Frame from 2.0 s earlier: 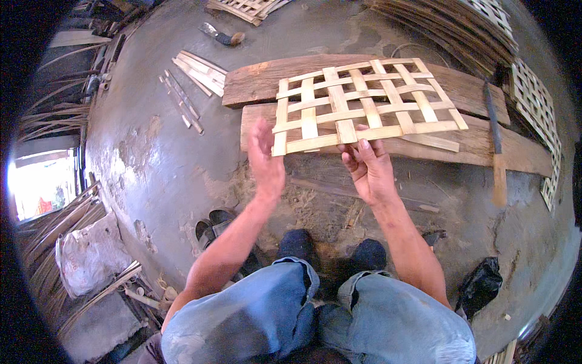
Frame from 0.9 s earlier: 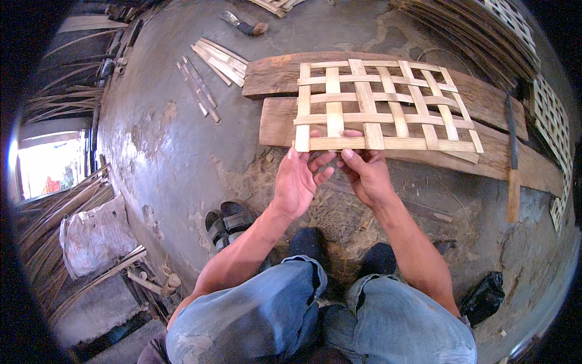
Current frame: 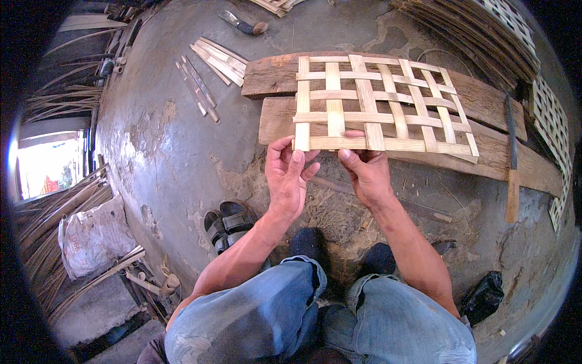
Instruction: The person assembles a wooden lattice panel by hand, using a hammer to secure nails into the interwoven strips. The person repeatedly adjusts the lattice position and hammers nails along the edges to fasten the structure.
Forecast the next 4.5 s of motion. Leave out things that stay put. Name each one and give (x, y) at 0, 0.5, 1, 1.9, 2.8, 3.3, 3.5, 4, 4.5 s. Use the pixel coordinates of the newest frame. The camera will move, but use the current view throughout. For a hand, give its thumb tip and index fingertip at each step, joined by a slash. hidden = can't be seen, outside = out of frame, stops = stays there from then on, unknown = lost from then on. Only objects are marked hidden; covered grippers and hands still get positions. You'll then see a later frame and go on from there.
woven bamboo lattice panel: (382, 103) (383, 104) (384, 104) (378, 104) (402, 97) stops
pale bamboo strip: (455, 157) (455, 157) (455, 157) (455, 157) (455, 157) (417, 150) (416, 148) (419, 149) (402, 144)
left hand: (298, 153)/(291, 137) (295, 151)/(289, 137) (293, 149)/(288, 137) (284, 140)/(282, 130) (302, 121)/(301, 111) (313, 130)/(314, 113) (312, 129)/(313, 114) (309, 125)/(312, 111) (318, 124)/(315, 114)
right hand: (338, 153)/(346, 132) (335, 153)/(344, 131) (334, 154)/(342, 131) (397, 168)/(396, 159) (477, 170)/(484, 159) (471, 169)/(476, 155) (471, 166)/(474, 152) (469, 161)/(471, 148) (466, 148)/(470, 138)

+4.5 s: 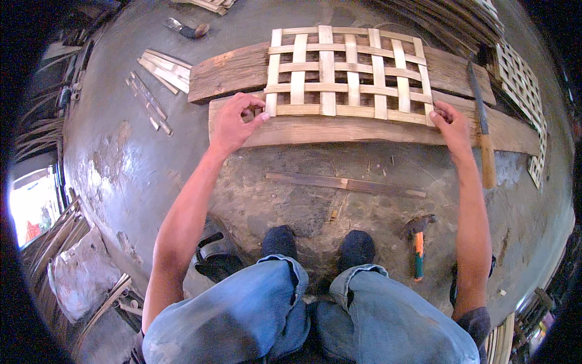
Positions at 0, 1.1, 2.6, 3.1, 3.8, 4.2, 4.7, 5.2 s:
pale bamboo strip: (349, 113) (350, 121) (354, 119) (351, 119) (353, 120) (352, 120) (351, 119) (350, 128)
left hand: (265, 115)/(261, 105) (257, 132)/(256, 118) (255, 128)/(254, 115) (251, 125)/(251, 114) (252, 126)/(250, 114) (252, 126)/(251, 115) (239, 147)/(236, 136) (256, 138)/(250, 120)
right hand: (431, 114)/(434, 104) (443, 134)/(440, 115) (439, 132)/(442, 117) (436, 132)/(439, 117) (437, 133)/(440, 118) (439, 132)/(441, 120) (445, 160)/(452, 146) (437, 148)/(442, 124)

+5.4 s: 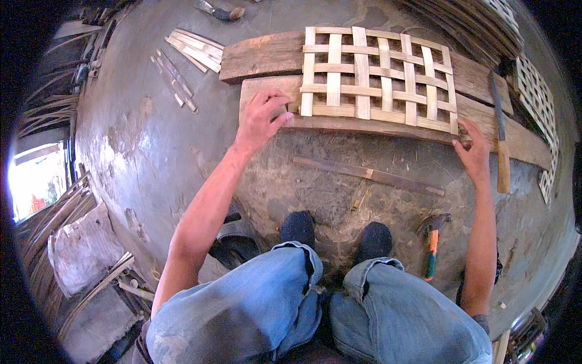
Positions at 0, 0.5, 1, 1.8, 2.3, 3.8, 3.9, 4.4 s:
left hand: (289, 116)/(288, 101) (289, 114)/(289, 103) (290, 117)/(289, 105) (284, 120)/(285, 108) (284, 118)/(283, 107) (283, 117)/(284, 104) (283, 118)/(284, 104) (283, 174)/(285, 158)
right hand: (456, 144)/(459, 119) (459, 142)/(461, 122) (461, 143)/(462, 122) (456, 146)/(460, 125) (457, 140)/(460, 124) (457, 139)/(460, 124) (457, 139)/(460, 124) (442, 206)/(446, 191)

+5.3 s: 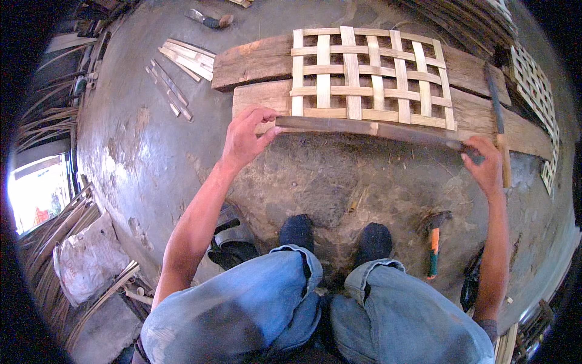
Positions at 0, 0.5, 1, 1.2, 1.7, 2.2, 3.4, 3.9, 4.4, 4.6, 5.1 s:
woven bamboo lattice panel: (373, 76) (373, 76) (373, 76) (373, 76) (373, 76) (373, 76) (373, 76) (373, 76) (373, 76) (374, 76) (388, 56)
dark bamboo strip: (374, 129) (369, 118) (372, 114) (371, 114) (370, 114) (370, 114) (370, 115) (372, 138) (365, 185) stops
left hand: (276, 132)/(273, 117) (278, 125)/(277, 108) (276, 123)/(274, 108) (276, 123)/(274, 109) (278, 122)/(276, 109) (281, 122)/(278, 108) (277, 122)/(274, 105) (276, 146)/(273, 132) (295, 133)/(297, 112) (307, 124)/(308, 106) (303, 80)/(299, 71)
right hand: (465, 159)/(466, 144) (462, 143)/(462, 126) (459, 137)/(460, 122) (459, 136)/(460, 121) (460, 136)/(460, 120) (461, 135)/(462, 121) (461, 134)/(462, 117) (460, 161)/(464, 144) (498, 164)/(514, 148) (494, 158)/(509, 143) (489, 166)/(506, 153)

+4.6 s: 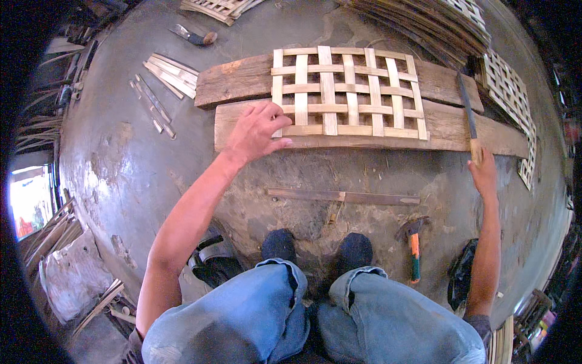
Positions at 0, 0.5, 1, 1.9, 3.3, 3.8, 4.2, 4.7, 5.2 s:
woven bamboo lattice panel: (348, 93) (361, 75) (345, 43) (359, 52) (378, 57) (355, 91) (356, 96) stops
machete with wooden handle: (473, 131) (481, 127) (395, 55) (404, 57) (463, 174) stops
left hand: (286, 141)/(286, 124) (282, 100)/(278, 91) (281, 42)/(266, 45) (291, 51)/(276, 50) (290, 65)/(299, 54) (272, 125)/(279, 114) (269, 122)/(264, 106) (269, 146)/(267, 132) (270, 144)/(270, 130)
right hand: (468, 162)/(483, 146) (463, 170)/(479, 156) (430, 142)/(441, 86) (441, 136)/(448, 78) (487, 105)/(466, 104) (432, 112)/(427, 100) (431, 114)/(427, 98) (430, 113)/(427, 100) (429, 115)/(426, 103)

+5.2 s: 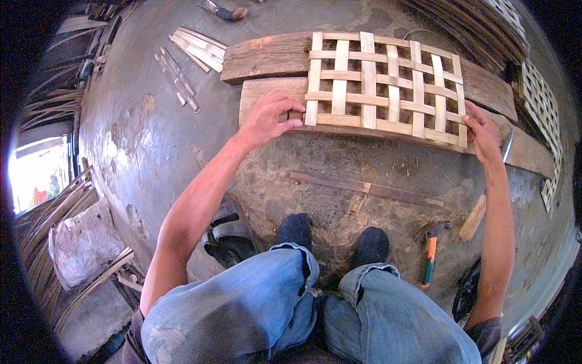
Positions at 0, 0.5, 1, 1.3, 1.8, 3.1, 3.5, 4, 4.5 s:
woven bamboo lattice panel: (389, 86) (386, 87) (381, 86) (381, 86) (381, 86) (382, 85) (397, 57) (397, 30) (398, 33)
machete with wooden handle: (489, 184) (489, 184) (489, 184) (489, 184) (489, 184) (493, 178) (519, 162) (344, 45) (333, 42)
left hand: (298, 125)/(300, 110) (293, 117)/(296, 103) (280, 122)/(284, 107) (281, 125)/(283, 108) (283, 122)/(283, 109) (294, 92)/(316, 83) (314, 45)/(315, 35) (296, 32)/(291, 35) (300, 34)/(295, 34)
right hand: (464, 116)/(462, 102) (461, 118)/(460, 104) (467, 136)/(472, 123) (461, 157)/(465, 141) (460, 153)/(463, 138) (469, 212)/(484, 212) (479, 203)/(501, 195) (397, 156)/(405, 79) (389, 144)/(390, 61)

